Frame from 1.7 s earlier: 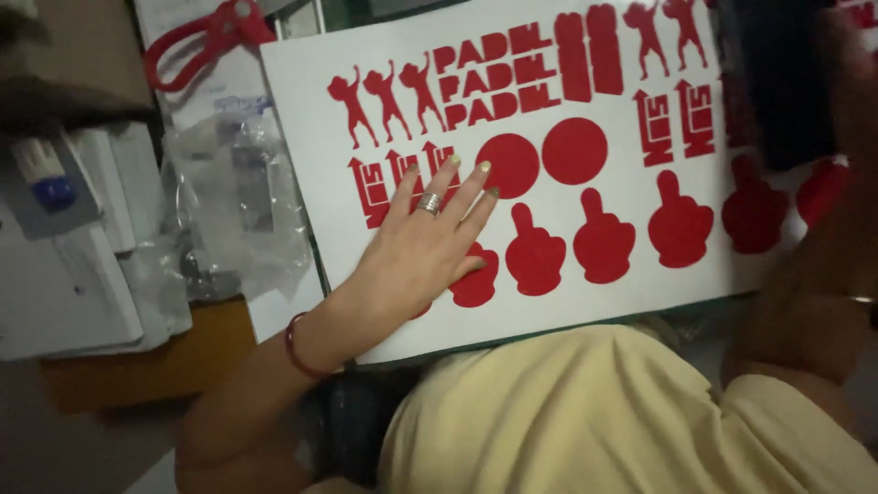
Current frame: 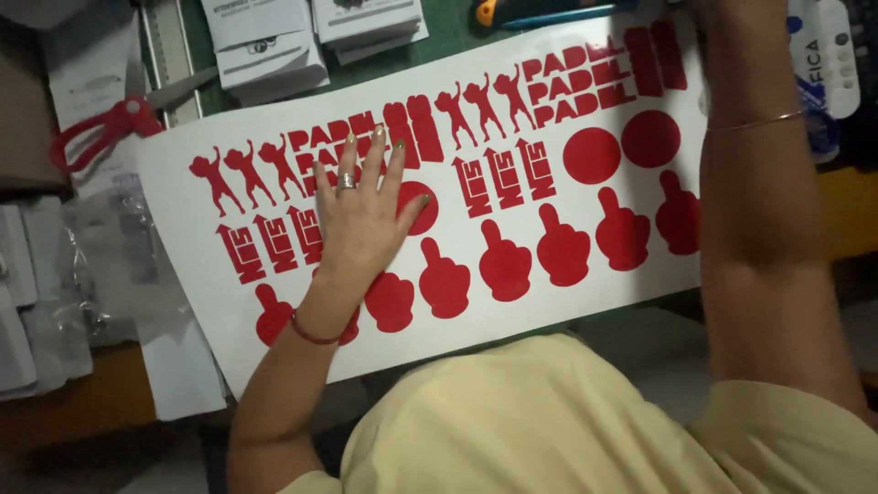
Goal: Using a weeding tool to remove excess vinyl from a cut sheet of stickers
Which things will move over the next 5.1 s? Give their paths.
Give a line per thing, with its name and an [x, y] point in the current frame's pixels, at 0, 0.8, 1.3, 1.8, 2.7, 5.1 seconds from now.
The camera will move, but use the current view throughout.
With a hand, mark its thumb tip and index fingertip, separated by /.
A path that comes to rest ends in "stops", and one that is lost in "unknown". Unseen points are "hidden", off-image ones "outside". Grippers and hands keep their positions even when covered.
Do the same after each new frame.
white sheet with red vinyl stickers: [436, 206] [436, 206] [436, 206] [436, 206] [452, 205] [427, 224]
silver craft knife: hidden [750, 167] [735, 128] [693, 146] [599, 228] hidden
left hand: [424, 197]/[401, 145] [422, 195]/[398, 139] [408, 198]/[382, 135] [156, 349]/[126, 310] [206, 337]/[178, 315] [612, 208]/[595, 143]

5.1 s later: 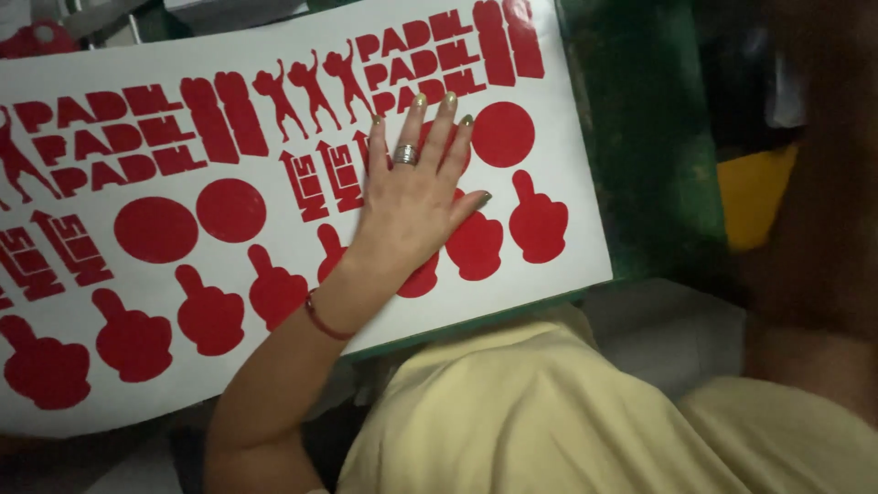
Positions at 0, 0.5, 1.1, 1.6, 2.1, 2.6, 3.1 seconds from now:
silver craft knife: hidden [681, 100] [751, 200] [728, 204] [705, 205] [745, 213] [831, 104]
right hand: [729, 17]/outside [664, 106]/[772, 31] [709, 140]/[695, 120] [716, 133]/[710, 108] [673, 181]/[682, 134] [727, 181]/[734, 149] [832, 70]/outside

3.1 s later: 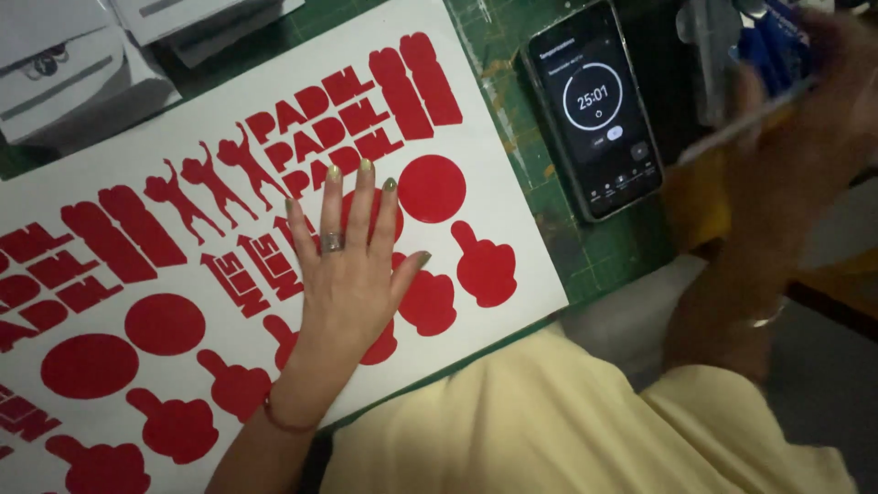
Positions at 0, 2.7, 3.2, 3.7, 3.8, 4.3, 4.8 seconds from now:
silver craft knife: [748, 121] hidden hidden [583, 96] [577, 99] [595, 62] [575, 88]
left hand: [422, 253]/[390, 187] [420, 254]/[386, 186] [425, 251]/[389, 185] [428, 256]/[393, 187] [434, 261]/[392, 186] [443, 219]/[402, 142] [452, 162]/[420, 72]
right hand: [748, 77]/[827, 17] [815, 82]/outside outside [521, 84]/[509, 81] [545, 70]/[509, 76] [569, 29]/[534, 53] [562, 41]/[546, 81]

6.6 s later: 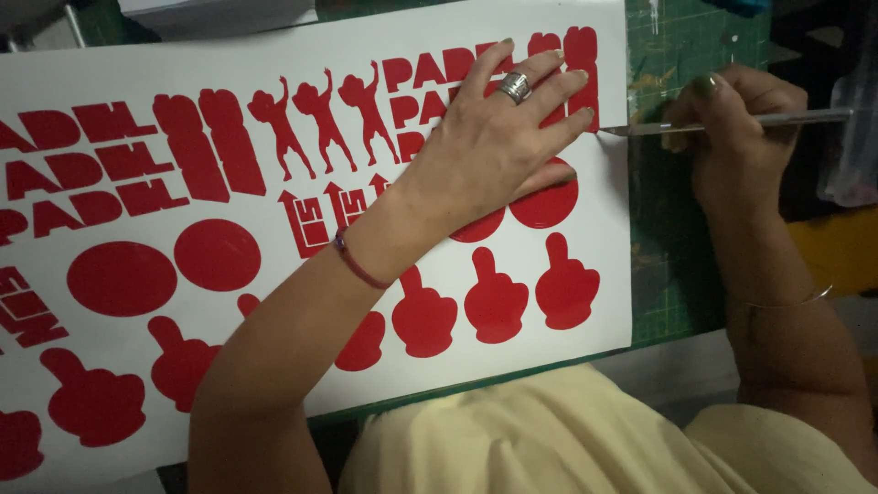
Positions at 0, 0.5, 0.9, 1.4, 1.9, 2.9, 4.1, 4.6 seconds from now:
silver craft knife: [730, 123] [723, 125] [721, 124] [720, 132] [722, 104] [720, 114] [722, 119] [710, 119]
left hand: [567, 168]/[582, 114] [566, 168]/[584, 118] [569, 126]/[591, 101] [569, 111]/[569, 96] [557, 94]/[563, 86] [560, 105]/[585, 77] [565, 127]/[590, 94] [564, 132]/[590, 94]
right hand: [704, 80]/[679, 118] [692, 81]/[675, 119] [696, 87]/[679, 109] [685, 96]/[672, 114] [692, 58]/[668, 86] [678, 67]/[660, 95] [679, 65]/[657, 95] [669, 70]/[653, 101]

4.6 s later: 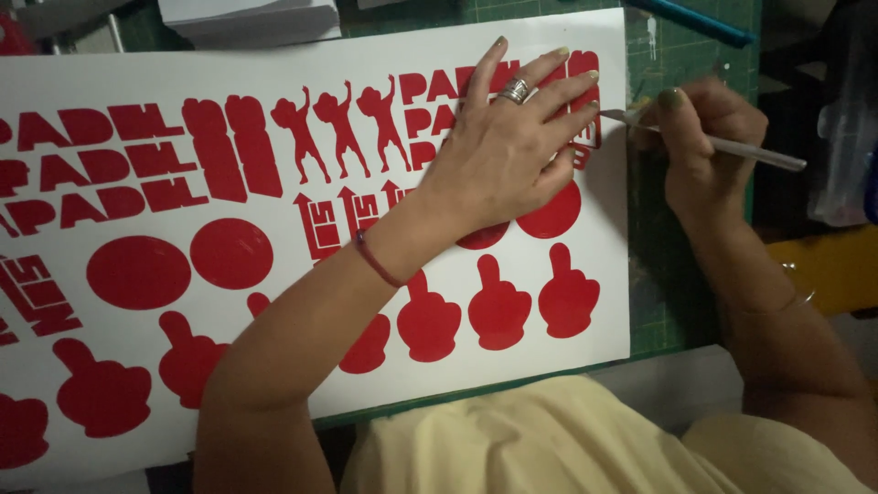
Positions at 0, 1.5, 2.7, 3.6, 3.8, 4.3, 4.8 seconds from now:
silver craft knife: [705, 139] [734, 162] [703, 128] [678, 127] [672, 127] [674, 147] [681, 139]
red vinyl letter B scraps: hidden [576, 109] [601, 101] [599, 84] [599, 82] [591, 89] [596, 96]
left hand: [568, 146]/[593, 112] [564, 105]/[575, 85] [577, 108]/[594, 74] [568, 99]/[593, 54] [570, 94]/[585, 36] [568, 92]/[587, 69] [574, 103]/[605, 66]
right hand: [667, 92]/[652, 121] [709, 146]/[662, 123] [671, 86]/[652, 103] [657, 96]/[639, 103] [639, 104]/[630, 107] [651, 140]/[632, 126] [673, 136]/[647, 115]

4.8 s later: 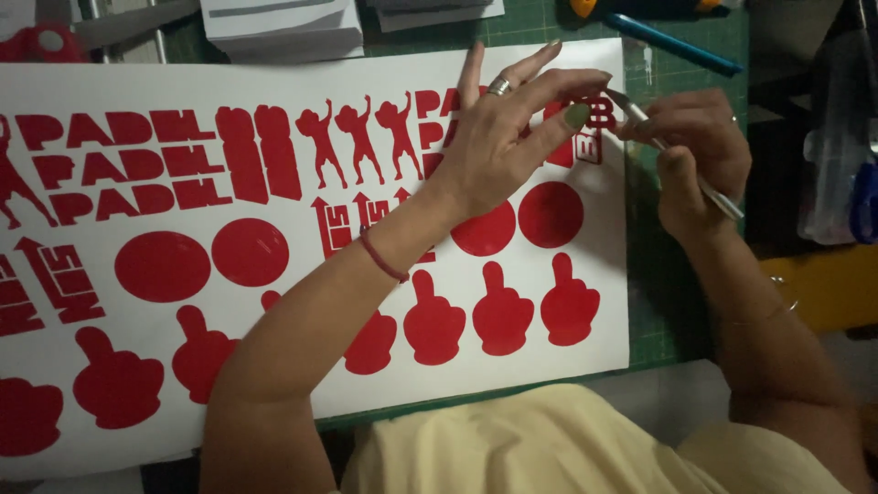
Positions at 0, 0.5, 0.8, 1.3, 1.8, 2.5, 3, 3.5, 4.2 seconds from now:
silver craft knife: [675, 154] [696, 153] [706, 180] [704, 136] [645, 111] [549, 217] [679, 116] [708, 104] [598, 251]
red vinyl letter B scraps: [597, 111] [585, 99] [593, 133] [595, 144] [593, 148] [589, 123] [603, 128] [615, 100] [489, 167]
red vinyl letter S scrap: hidden [608, 88] [566, 86] [579, 93] [540, 127] [485, 176] [489, 174] [501, 180] [478, 173]
left hand: [576, 116]/[605, 85] [558, 96]/[593, 73] [578, 127]/[588, 91] [585, 137]/[597, 66] [589, 141]/[595, 82] [577, 127]/[589, 80] [586, 131]/[592, 79] [601, 160]/[601, 84] [539, 99]/[575, 64]
right hand: [667, 150]/[644, 132] [703, 157]/[661, 132] [723, 193]/[681, 161] [651, 153]/[666, 134] [582, 84]/[611, 110] [548, 196]/[507, 194] [590, 143]/[635, 95] [616, 84]/[648, 91] [533, 252]/[533, 246]

